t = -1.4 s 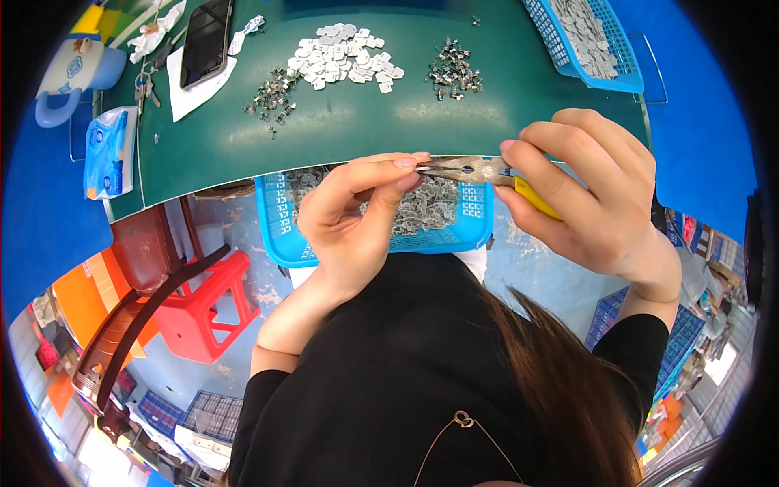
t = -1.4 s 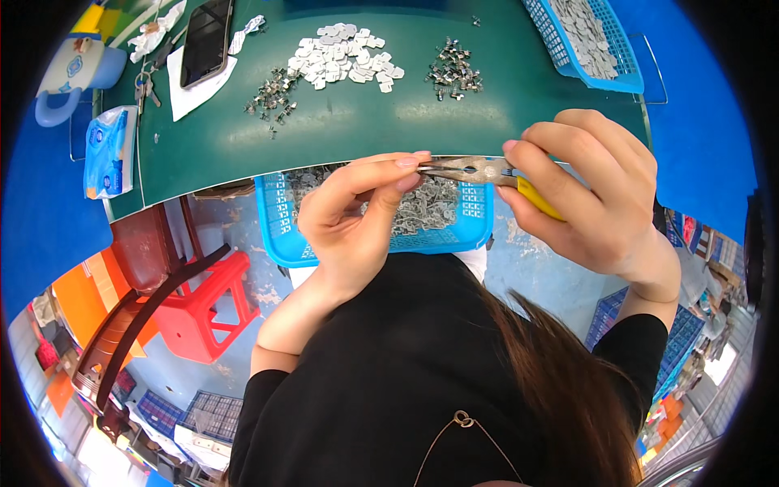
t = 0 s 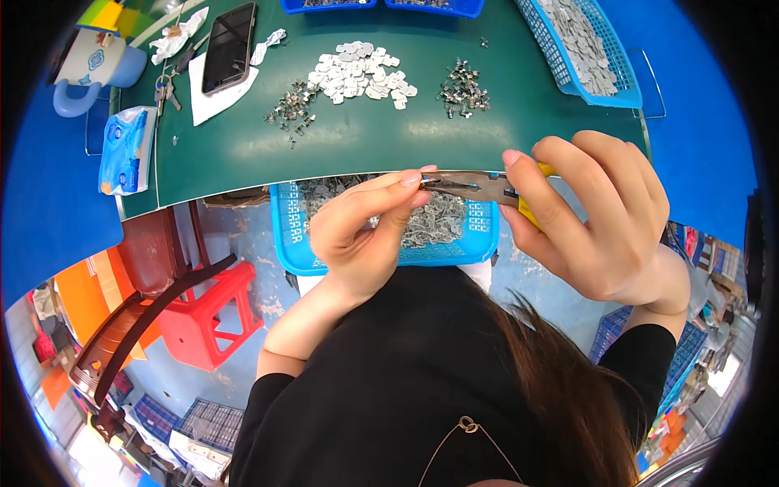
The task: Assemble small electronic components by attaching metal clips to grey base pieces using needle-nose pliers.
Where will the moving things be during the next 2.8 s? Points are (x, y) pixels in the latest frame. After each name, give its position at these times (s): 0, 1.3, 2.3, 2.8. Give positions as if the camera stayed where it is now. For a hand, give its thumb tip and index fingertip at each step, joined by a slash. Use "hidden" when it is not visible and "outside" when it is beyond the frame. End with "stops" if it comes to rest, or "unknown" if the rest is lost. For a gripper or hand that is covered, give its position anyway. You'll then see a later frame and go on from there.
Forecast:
yellow-handled needle-nose pliers: (505, 190) (500, 199) (524, 99) (524, 99)
left hand: (414, 191)/(416, 180) (421, 195)/(422, 190) (369, 416)/(410, 380) (195, 249)/(227, 184)
right hand: (539, 200)/(528, 161) (527, 211)/(526, 173) unknown

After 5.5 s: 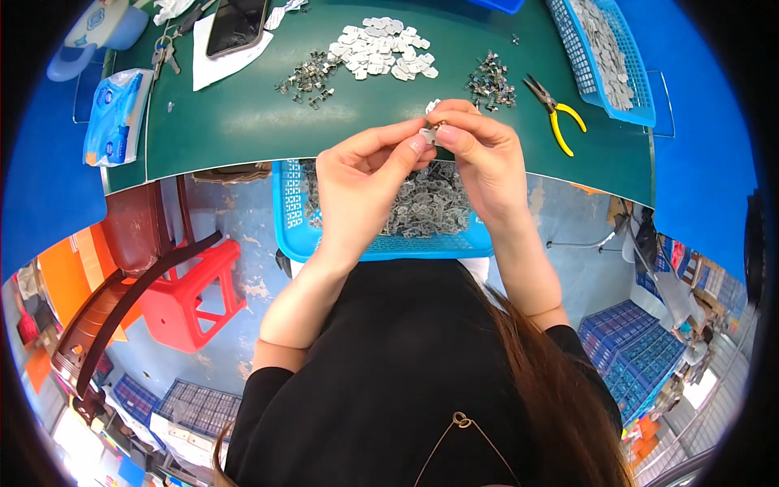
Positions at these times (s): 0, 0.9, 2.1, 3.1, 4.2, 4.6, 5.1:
yellow-handled needle-nose pliers: (554, 110) (554, 110) (554, 110) (554, 110) (548, 141) (522, 167) (532, 172)
grey base piece: (427, 135) (418, 139) (419, 147) (421, 126) (420, 150) (421, 158) (421, 159)
small metal clip: (436, 127) hidden (407, 147) (410, 136) hidden hidden hidden
left hand: (418, 141)/(420, 121) (407, 149)/(410, 133) (408, 156)/(403, 137) (414, 152)/(404, 134) (414, 163)/(400, 161) (415, 168)/(403, 169) (413, 169)/(402, 172)
right hand: (438, 138)/(430, 118) (427, 161)/(413, 139) (478, 107)/(481, 99) (436, 138)/(442, 126) (552, 139)/(565, 115) (518, 180)/(529, 135) (528, 184)/(540, 139)

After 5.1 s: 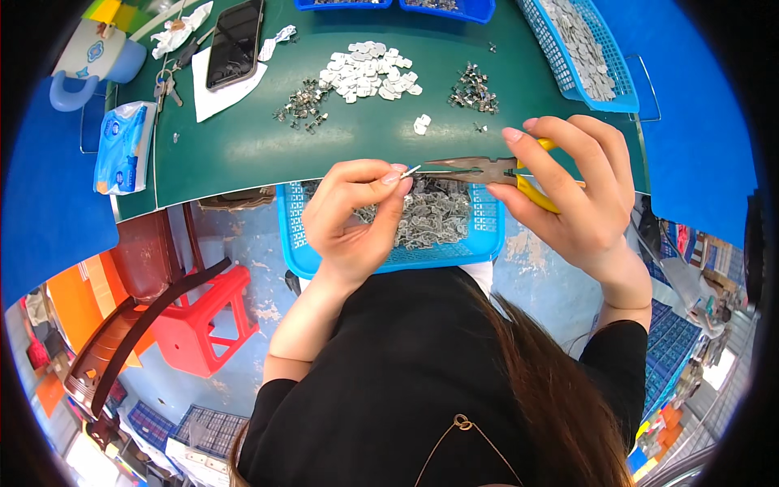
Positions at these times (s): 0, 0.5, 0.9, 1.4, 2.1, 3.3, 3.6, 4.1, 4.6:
yellow-handled needle-nose pliers: (511, 170) (498, 177) (500, 177) (498, 182) (488, 187) (533, 99) stops
grey base piece: (410, 172) (419, 179) (413, 181) (412, 182) (418, 185) hidden hidden hidden hidden
grey base piece: (421, 127) (421, 127) (421, 127) (421, 127) (421, 127) (323, 150) (299, 158) (338, 134) (349, 130)
small metal clip: hidden hidden hidden hidden hidden hidden hidden (340, 137) (363, 139)
left hand: (404, 182)/(394, 185) (409, 189)/(400, 187) (405, 191)/(392, 178) (403, 198)/(396, 189) (407, 196)/(411, 191) (295, 172)/(290, 158) (293, 162)/(287, 154) (335, 146)/(329, 129) (343, 152)/(337, 132)
right hand: (512, 184)/(515, 139) (502, 184)/(508, 145) (500, 194)/(509, 156) (499, 196)/(510, 153) (492, 195)/(502, 161) (320, 133)/(310, 120) (320, 121)/(309, 108) (360, 144)/(350, 127) (366, 144)/(356, 133)

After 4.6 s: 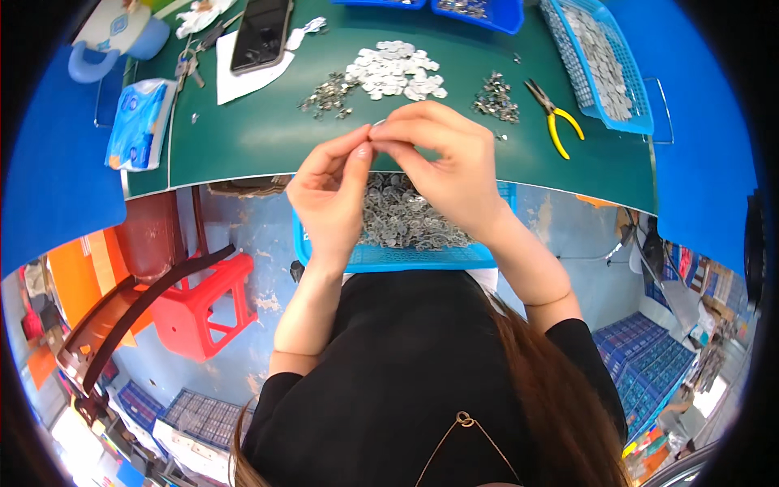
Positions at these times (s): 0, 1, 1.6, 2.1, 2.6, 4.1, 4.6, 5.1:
grey base piece: (376, 125) (434, 146) (403, 135) hidden hidden (451, 174) (451, 173) (435, 175)
small metal clip: (387, 136) (423, 145) (393, 136) hidden hidden hidden hidden hidden
small metal clip: (502, 136) (501, 127) hidden hidden hidden (453, 177) (452, 177) hidden
left hand: (366, 147)/(362, 126) (424, 153)/(418, 131) (396, 146)/(392, 125) unknown
right hand: (390, 142)/(382, 129) (504, 135)/(504, 126) (497, 190)/(501, 187) (450, 212)/(452, 202) (464, 200)/(458, 196) (470, 170)/(461, 162) (467, 170)/(459, 168) (544, 120)/(569, 107)

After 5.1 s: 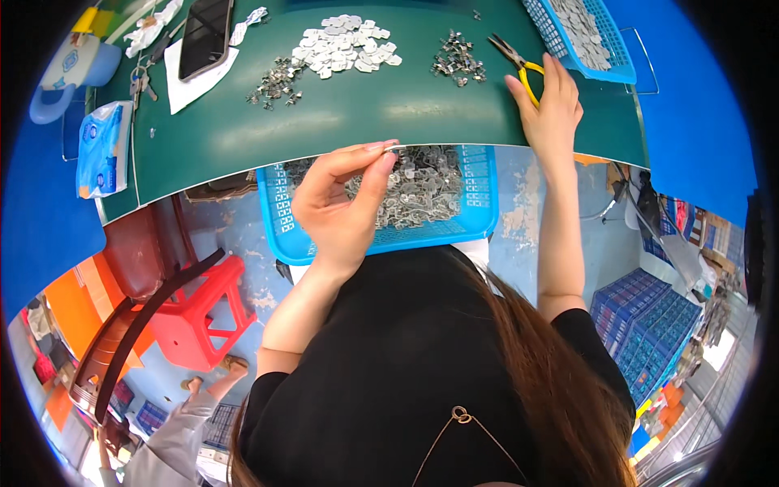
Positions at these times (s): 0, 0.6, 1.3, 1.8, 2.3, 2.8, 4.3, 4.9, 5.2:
yellow-handled needle-nose pliers: (522, 67) (463, 193) (461, 192) (466, 195) (484, 168) (462, 171) (460, 178) (532, 81) (531, 82)
grey base piece: (394, 147) (381, 156) (386, 163) (392, 173) (383, 162) (383, 166) (391, 174) hidden hidden
left hand: (386, 164)/(375, 150) (371, 164)/(366, 159) (369, 171)/(378, 168) (375, 177)/(382, 172) (374, 180)/(362, 162) (376, 186)/(365, 165) (379, 183)/(382, 169) (347, 104)/(332, 79) (361, 161)/(353, 140)
right hand: (514, 76)/(540, 60) (483, 168)/(447, 210) (476, 168)/(449, 216) (472, 170)/(464, 222) (496, 198)/(480, 147) (486, 182)/(466, 136) (486, 186)/(471, 149) (526, 84)/(538, 65) (459, 90)/(455, 72)

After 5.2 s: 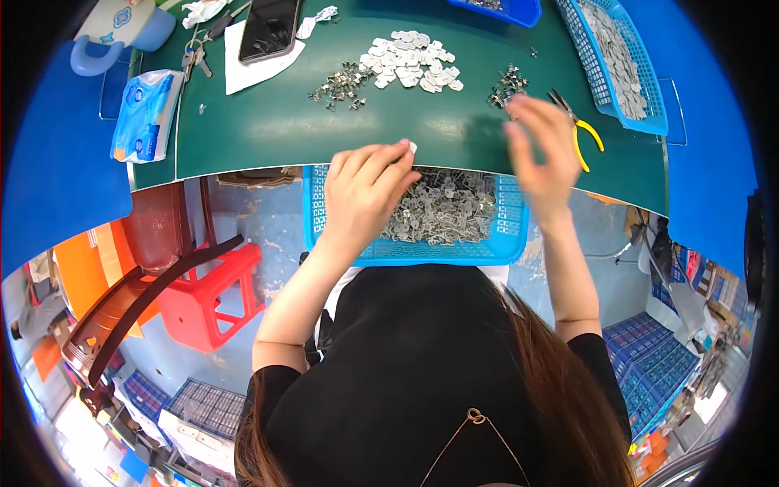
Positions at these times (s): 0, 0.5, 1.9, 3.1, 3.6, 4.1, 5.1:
grey base piece: (411, 149) hidden (382, 121) (394, 117) (429, 136) (448, 153) (455, 150)
small metal clip: hidden (361, 104) (388, 116) (397, 120) (419, 137) (436, 152) hidden
small metal clip: hidden hidden hidden hidden hidden (509, 117) (466, 152)
left hand: (412, 175)/(409, 154) (347, 152)/(349, 130) (368, 122)/(371, 99) (391, 131)/(386, 104) (409, 150)/(408, 124) (436, 155)/(435, 137) (447, 159)/(443, 141)
right hand: (513, 125)/(513, 107) (373, 108)/(372, 98) (404, 122)/(390, 105) (413, 127)/(406, 112) (430, 152)/(424, 130) (514, 122)/(522, 116) (473, 162)/(476, 150)

